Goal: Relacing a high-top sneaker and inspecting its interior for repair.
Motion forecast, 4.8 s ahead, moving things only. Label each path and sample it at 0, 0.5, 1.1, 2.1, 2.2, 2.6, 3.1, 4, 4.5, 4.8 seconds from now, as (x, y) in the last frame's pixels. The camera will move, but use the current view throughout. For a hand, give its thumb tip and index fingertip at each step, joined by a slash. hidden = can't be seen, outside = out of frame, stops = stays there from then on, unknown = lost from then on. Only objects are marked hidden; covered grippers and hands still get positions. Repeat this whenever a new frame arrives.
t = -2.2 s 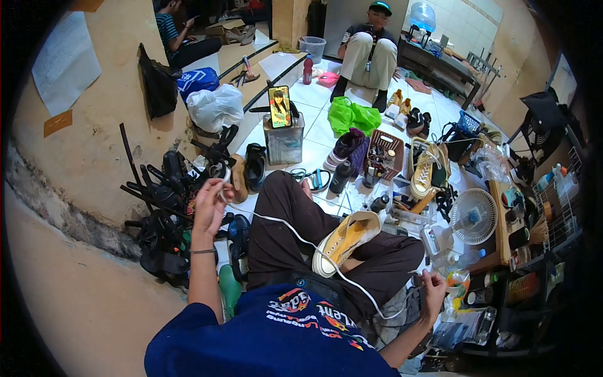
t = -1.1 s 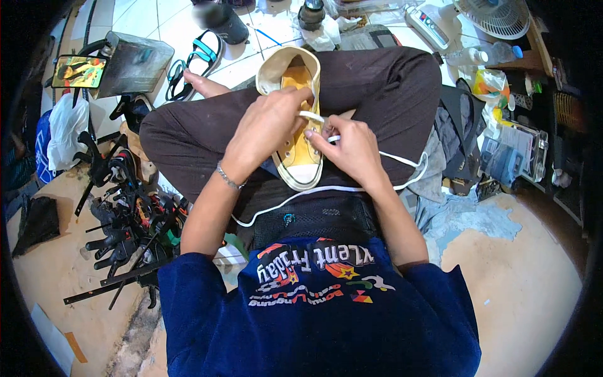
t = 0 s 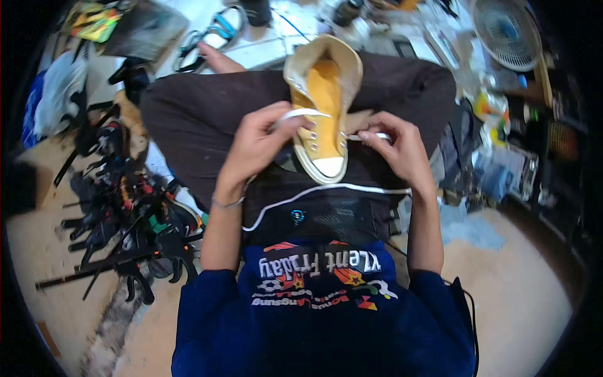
white shoelace: (325, 187) (341, 183) (344, 182) (322, 184) (321, 184) (321, 184) (325, 184) (326, 185) (330, 185) (314, 187)
left hand: (298, 123)/(305, 125) (323, 139)/(331, 144) (320, 130)/(335, 142) (286, 148)/(293, 145) (288, 149)/(291, 148) (300, 153)/(297, 156) (305, 156)/(306, 153) (307, 136)/(316, 114) (312, 125)/(314, 110) (314, 129)/(305, 117)
right hand: (364, 138)/(365, 130) (362, 148)/(364, 142) (359, 151)/(361, 147) (330, 141)/(328, 129) (330, 143)/(326, 129) (328, 147)/(324, 135) (327, 148)/(324, 135) (329, 139)/(323, 127) (339, 117)/(334, 108) (335, 111)/(333, 101)

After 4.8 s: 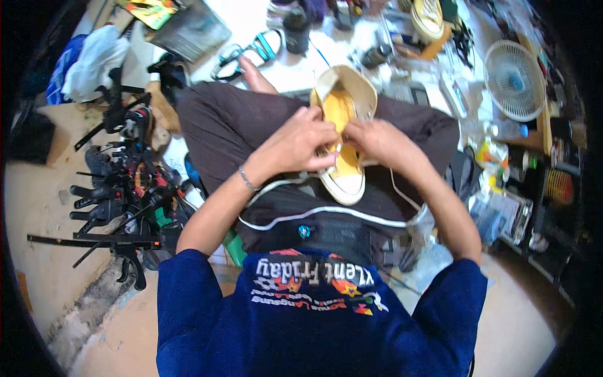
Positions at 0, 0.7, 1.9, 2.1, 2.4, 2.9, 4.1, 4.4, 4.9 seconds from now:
yellow high-top sneaker: (342, 130) (341, 143) (338, 146) (339, 147) (339, 145) (340, 146) (342, 143) (336, 141) (331, 89)
white shoelace: (322, 209) (349, 211) (348, 179) (349, 176) (350, 175) (352, 175) (362, 185) (347, 176) (336, 155)
left hand: (331, 158)/(325, 146) (339, 160)/(333, 152) (338, 154)/(334, 150) (340, 145)/(336, 144) (342, 148)/(337, 146) (340, 153)/(338, 153) (340, 149)/(337, 148) (336, 142)/(334, 141) (309, 110)/(309, 113)
right hand: (351, 145)/(351, 136) (349, 161)/(352, 150) (348, 143)/(349, 137) (348, 141)/(349, 136) (346, 143)/(344, 138) (345, 145)/(343, 136) (382, 141)/(380, 130) (357, 142)/(352, 152) (369, 108)/(331, 94)

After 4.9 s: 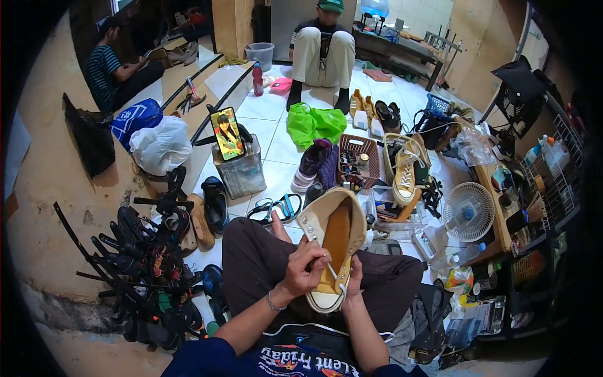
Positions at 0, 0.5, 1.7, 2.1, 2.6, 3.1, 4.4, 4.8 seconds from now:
yellow high-top sneaker: (333, 245) (409, 182) (531, 180) (494, 233) (302, 285) (309, 287) stops
white shoelace: (335, 279) (382, 291) (328, 277) (298, 288) (280, 307) (278, 311) stops
left hand: (324, 253)/(323, 255) (367, 269)/(368, 265) (170, 272)/(186, 277) (118, 258)/(128, 261) (301, 226)/(305, 241) (303, 242)/(304, 248) stops
right hand: (356, 257)/(332, 249) (412, 239)/(399, 187) (526, 205)/(538, 183) (496, 254)/(477, 239) (320, 281)/(301, 287) (317, 244)/(324, 234) (310, 241)/(311, 237) (309, 242)/(310, 237)

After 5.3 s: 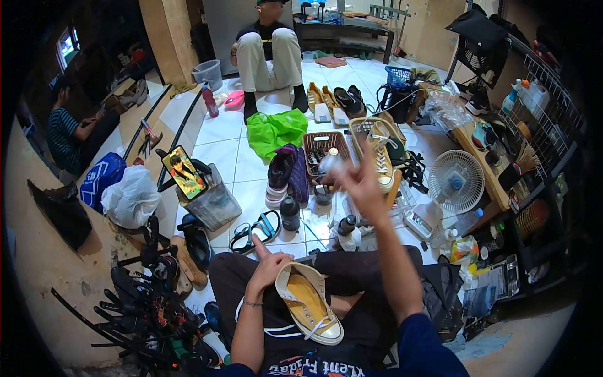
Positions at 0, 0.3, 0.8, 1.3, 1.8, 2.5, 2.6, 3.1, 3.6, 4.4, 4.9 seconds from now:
yellow high-top sneaker: (308, 302) (309, 301) (311, 303) (310, 300) (312, 300) (316, 299) (316, 299) (316, 300) (317, 299) (323, 298) (322, 300)
white shoelace: (283, 332) (284, 331) (286, 331) (285, 331) (288, 329) (288, 330) (287, 329) (288, 330) (290, 329) (296, 329) (296, 329)
crumpled white tissue: (331, 164) hidden hidden hidden hidden hidden hidden hidden hidden (343, 250) (346, 256)
left hand: (290, 259)/(290, 263) (290, 258)/(291, 262) (291, 258)/(292, 263) (292, 258)/(291, 264) (293, 258)/(294, 262) (298, 259)/(298, 262) (297, 260)/(298, 261) (298, 259)/(298, 262) (300, 258)/(299, 261) (313, 255)/(311, 259) (312, 256)/(311, 261)

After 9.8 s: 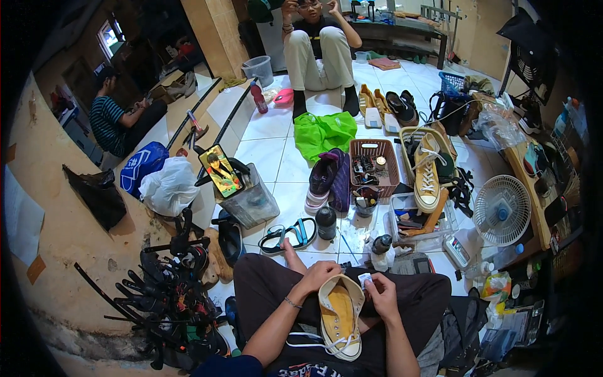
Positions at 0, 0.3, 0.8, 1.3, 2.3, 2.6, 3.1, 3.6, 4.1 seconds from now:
white shoelace: (308, 339) (308, 339) (308, 339) (308, 341) (310, 320) stops
left hand: (339, 269)/(337, 274) (339, 269)/(337, 274) (339, 269)/(338, 273) (331, 257)/(327, 235) (321, 256)/(326, 253) (322, 259)/(322, 255) (324, 259)/(324, 257) (321, 251)/(322, 250) (292, 233)/(295, 231)

